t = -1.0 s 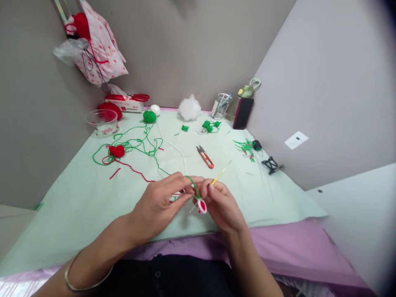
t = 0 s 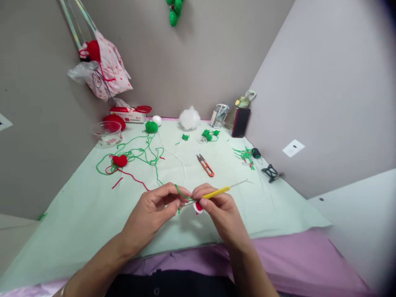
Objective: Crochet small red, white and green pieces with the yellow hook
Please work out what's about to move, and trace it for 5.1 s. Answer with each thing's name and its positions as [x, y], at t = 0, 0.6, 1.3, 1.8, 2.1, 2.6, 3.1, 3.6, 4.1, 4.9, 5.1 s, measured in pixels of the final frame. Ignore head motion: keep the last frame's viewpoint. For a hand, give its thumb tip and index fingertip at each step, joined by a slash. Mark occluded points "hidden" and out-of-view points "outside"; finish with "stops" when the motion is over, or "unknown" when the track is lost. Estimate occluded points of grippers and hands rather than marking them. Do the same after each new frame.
yellow crochet hook: [216, 193] [223, 208] [208, 245] [234, 199] [226, 206] [223, 201] [229, 194] [233, 191] [237, 229] [238, 204] [235, 201]
small red, white and green crochet piece: [198, 207] [196, 199] [195, 206] [188, 205] [191, 203] [193, 205] [192, 201] [193, 205] [192, 203] [199, 208] [196, 212]
left hand: [182, 199]/[191, 197] [188, 192]/[190, 183] [196, 199]/[198, 180] [190, 200]/[193, 180] [196, 200]/[195, 180] [196, 200]/[197, 183] [195, 201]/[195, 181] [191, 198]/[195, 187] [191, 199]/[194, 188] [194, 193]/[204, 184] [190, 192]/[202, 186]
right hand: [198, 199]/[194, 201] [202, 197]/[195, 191] [198, 211]/[189, 207] [214, 198]/[207, 199] [202, 201]/[195, 196] [208, 197]/[202, 196] [212, 193]/[206, 193] [218, 193]/[211, 196] [210, 213]/[201, 209] [217, 200]/[210, 202] [218, 202]/[208, 204]

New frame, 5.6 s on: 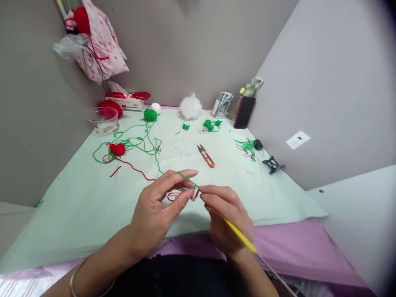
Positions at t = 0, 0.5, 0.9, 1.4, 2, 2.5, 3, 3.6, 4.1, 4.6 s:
yellow crochet hook: [238, 233] [225, 241] [229, 242] [229, 245] [216, 241] [234, 201] [243, 189] [198, 151] [196, 158] [197, 160]
small red, white and green crochet piece: [196, 193] [191, 192] [191, 193] [195, 193] [201, 198] [199, 199] [189, 191] [172, 163] stops
left hand: [192, 189]/[199, 177] [190, 185]/[197, 173] [191, 185]/[195, 173] [193, 185]/[194, 166] [203, 192]/[201, 170] [201, 194]/[203, 175] [197, 185]/[200, 173] [177, 151]/[174, 156] [174, 151]/[173, 159] [177, 151]/[174, 161]
right hand: [205, 205]/[198, 197] [200, 208]/[196, 197] [202, 209]/[197, 198] [204, 208]/[200, 198] [204, 206]/[195, 201] [211, 191]/[205, 190] [218, 186]/[211, 185] [220, 134]/[219, 129] unknown

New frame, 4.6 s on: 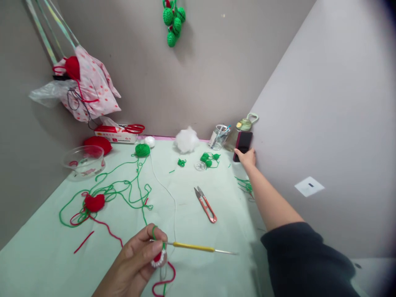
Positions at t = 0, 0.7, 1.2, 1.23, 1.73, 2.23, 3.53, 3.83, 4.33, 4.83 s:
yellow crochet hook: [194, 247] [193, 251] [195, 255] [195, 255] [197, 262] [196, 264] outside outside outside outside
small red, white and green crochet piece: [158, 257] [160, 260] [162, 261] [162, 262] [163, 266] [160, 267] outside outside outside outside
left hand: [165, 235]/[162, 242] [166, 237]/[162, 242] [168, 239]/[166, 246] [168, 240]/[165, 247] [169, 244]/[166, 251] [166, 243]/[164, 249] outside/[208, 283] outside/[214, 290] outside/[201, 277] outside/[193, 275]

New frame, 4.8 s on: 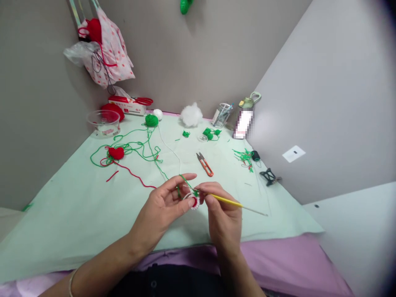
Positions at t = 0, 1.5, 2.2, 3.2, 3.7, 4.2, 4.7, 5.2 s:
yellow crochet hook: [225, 200] [218, 245] [235, 225] [221, 233] [234, 213] [224, 210] [222, 201] [228, 191]
small red, white and green crochet piece: [194, 200] [192, 200] [193, 201] [192, 198] [186, 201] [193, 202] [193, 204] [190, 203]
left hand: [198, 197]/[197, 176] [199, 198]/[196, 177] [190, 188]/[196, 184] [193, 196]/[194, 188] [193, 196]/[191, 179] [198, 196]/[197, 178] [197, 199]/[197, 183] [193, 197]/[196, 186]
right hand: [205, 195]/[201, 191] [197, 213]/[192, 203] [207, 207]/[198, 207] [198, 207]/[192, 199] [209, 205]/[201, 200] [199, 200]/[192, 194] [208, 195]/[201, 194] [216, 190]/[207, 194]

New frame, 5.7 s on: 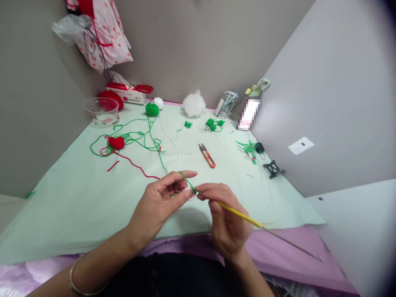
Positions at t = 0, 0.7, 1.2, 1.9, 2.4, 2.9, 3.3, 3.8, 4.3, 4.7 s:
yellow crochet hook: [238, 214] [237, 200] [241, 207] [221, 234] [214, 232] [237, 192] [210, 221] [227, 190] [238, 190] [237, 216]
left hand: [196, 189]/[196, 176] [186, 174]/[202, 170] [187, 185]/[201, 177] [193, 188]/[196, 173] [197, 190]/[195, 169] [193, 189]/[196, 173] [196, 183]/[197, 171] [198, 192]/[197, 172] [193, 188]/[197, 177] [196, 189]/[194, 171]
right hand: [211, 199]/[200, 197] [214, 193]/[204, 193] [212, 196]/[200, 197] [200, 203]/[191, 194] [197, 202]/[188, 193] [215, 189]/[207, 190] [198, 194]/[191, 187] [207, 186]/[201, 183] [217, 188]/[207, 189] [206, 201]/[196, 199]

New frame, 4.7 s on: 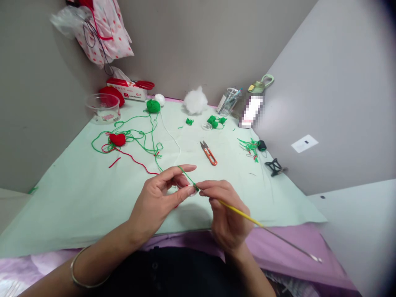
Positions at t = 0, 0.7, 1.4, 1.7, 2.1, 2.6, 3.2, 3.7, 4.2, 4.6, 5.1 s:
yellow crochet hook: [239, 213] [238, 188] [227, 225] [219, 239] [214, 237] [216, 243] [215, 235] [213, 234] [231, 198] [238, 184] [218, 191]
small red, white and green crochet piece: [194, 190] [197, 198] [193, 188] [188, 192] [187, 191] [187, 193] [186, 186] [194, 191] [193, 190] [185, 185] [192, 191]
left hand: [198, 185]/[196, 168] [192, 176]/[204, 171] [191, 183]/[195, 175] [189, 180]/[194, 176] [185, 181]/[189, 178] [182, 180]/[188, 176] [187, 183]/[193, 171] [195, 189]/[196, 168] [197, 189]/[197, 170] [192, 182]/[196, 174] [197, 192]/[197, 172]
right hand: [208, 198]/[197, 195] [218, 189]/[207, 192] [201, 199]/[191, 194] [199, 204]/[188, 198] [198, 204]/[187, 198] [196, 203]/[186, 200] [196, 200]/[184, 194] [200, 200]/[189, 194] [205, 189]/[196, 185] [214, 183]/[204, 181] [197, 188]/[192, 186]

